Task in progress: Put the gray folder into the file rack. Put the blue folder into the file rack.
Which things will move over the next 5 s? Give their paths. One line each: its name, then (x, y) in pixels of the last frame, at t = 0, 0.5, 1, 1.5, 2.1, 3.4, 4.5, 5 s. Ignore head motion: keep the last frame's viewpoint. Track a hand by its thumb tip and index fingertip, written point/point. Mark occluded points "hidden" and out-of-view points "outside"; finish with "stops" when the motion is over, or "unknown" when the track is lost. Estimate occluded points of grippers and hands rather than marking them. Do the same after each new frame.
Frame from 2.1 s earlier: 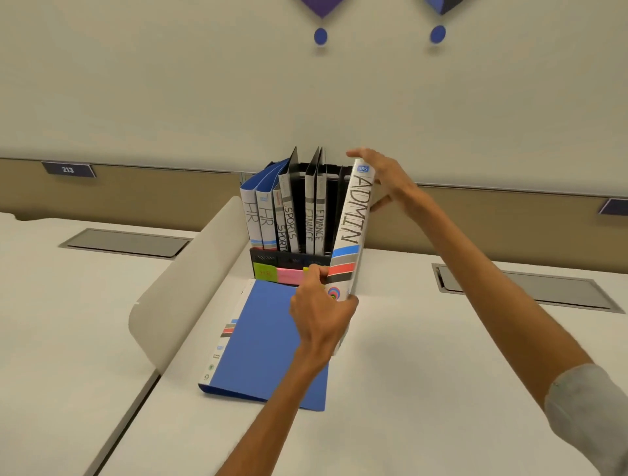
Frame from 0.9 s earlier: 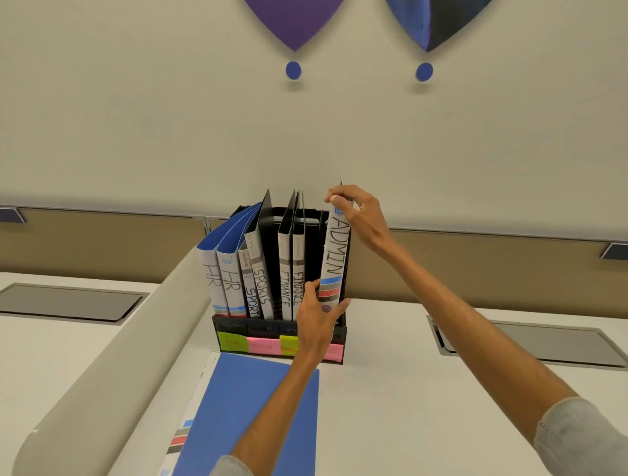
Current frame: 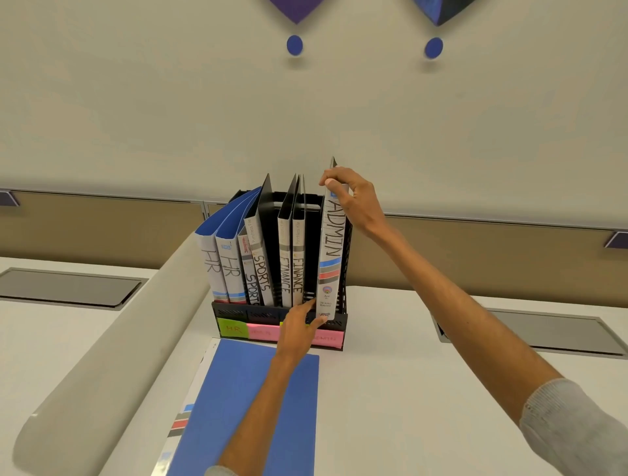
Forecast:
gray ADMIN folder: (331, 250) (332, 247) (331, 242) (338, 238) (339, 243) (330, 276) stops
blue ADMIN folder: (238, 412) (238, 412) (238, 412) (238, 412) (238, 412) (238, 412) (249, 417) (260, 415)
left hand: (326, 317)/(316, 298) (341, 310)/(320, 298) (330, 304)/(315, 296) (330, 305)/(311, 287) (334, 310)/(317, 294) (335, 307)/(308, 298) (226, 431)/(204, 402) outside
right hand: (328, 181)/(322, 188) (333, 184)/(332, 187) (341, 185)/(338, 185) (343, 186)/(341, 186) (346, 191)/(343, 193) (308, 240)/(312, 229) (291, 415)/(299, 394) (294, 471)/(298, 434)

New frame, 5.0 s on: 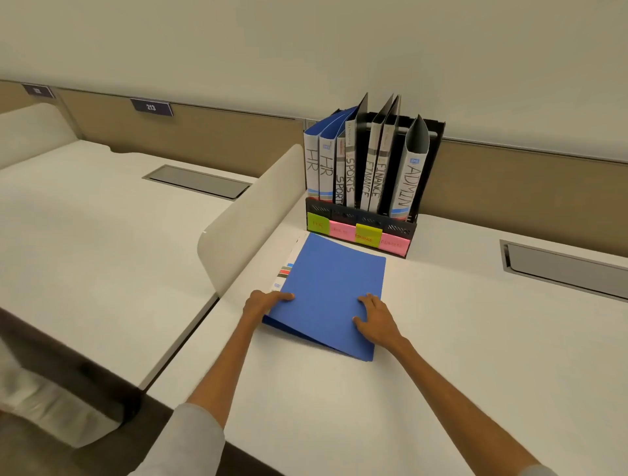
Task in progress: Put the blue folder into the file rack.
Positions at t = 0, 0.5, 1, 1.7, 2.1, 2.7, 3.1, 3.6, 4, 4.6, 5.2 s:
blue ADMIN folder: (329, 294) (350, 277) (407, 227) (468, 150) (451, 135) (439, 159) (435, 163) (440, 157) (438, 151) (443, 147) (442, 146)
left hand: (295, 296)/(273, 300) (326, 288)/(315, 279) (392, 283)/(370, 264) (443, 245)/(425, 219) (433, 217)/(414, 195) (425, 229)/(408, 212) (423, 234)/(390, 214) (426, 230)/(393, 207) (424, 224)/(389, 210) (427, 218)/(386, 207) (413, 220)/(387, 215)
right hand: (354, 318)/(360, 300) (375, 310)/(379, 297) (424, 208)/(434, 203) (536, 28)/(492, 46) (494, 26)/(466, 47) (450, 90)/(452, 89) (455, 88)/(452, 90) (460, 91)/(454, 92) (453, 88)/(448, 90) (468, 93)/(459, 97) (462, 92)/(458, 97)

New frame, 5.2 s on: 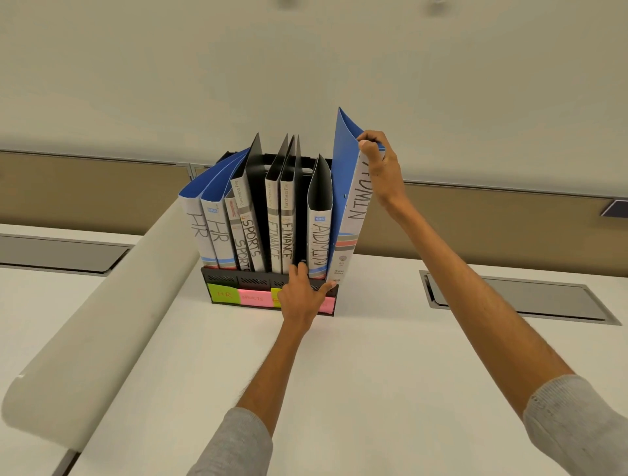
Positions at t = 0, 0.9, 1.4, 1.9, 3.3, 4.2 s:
left hand: (334, 280)/(304, 276) (331, 276)/(304, 269) (346, 276)/(305, 269) (342, 275)/(306, 272) (340, 273)/(297, 262) (336, 274)/(295, 256)
right hand: (361, 143)/(358, 146) (353, 134)/(358, 145) (351, 134)/(359, 146) (366, 138)/(372, 150) (357, 137)/(360, 148) (384, 152)/(383, 167)

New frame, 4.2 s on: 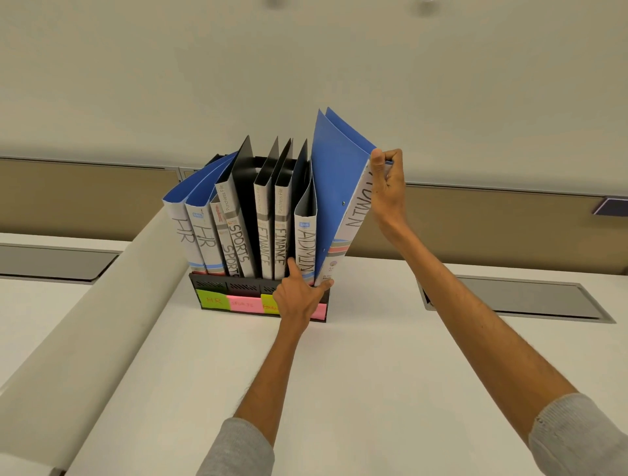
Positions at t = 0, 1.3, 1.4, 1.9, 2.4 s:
blue ADMIN folder: (341, 204) (326, 221) (326, 231) (325, 246) (326, 242)
left hand: (330, 278)/(289, 261) (324, 312)/(292, 272) (325, 312)/(292, 272) (328, 313)/(293, 272) (311, 308)/(292, 275)
right hand: (376, 154)/(376, 169) (298, 164)/(303, 170) (297, 175)/(299, 173) (300, 205)/(302, 199) (314, 202)/(311, 191)

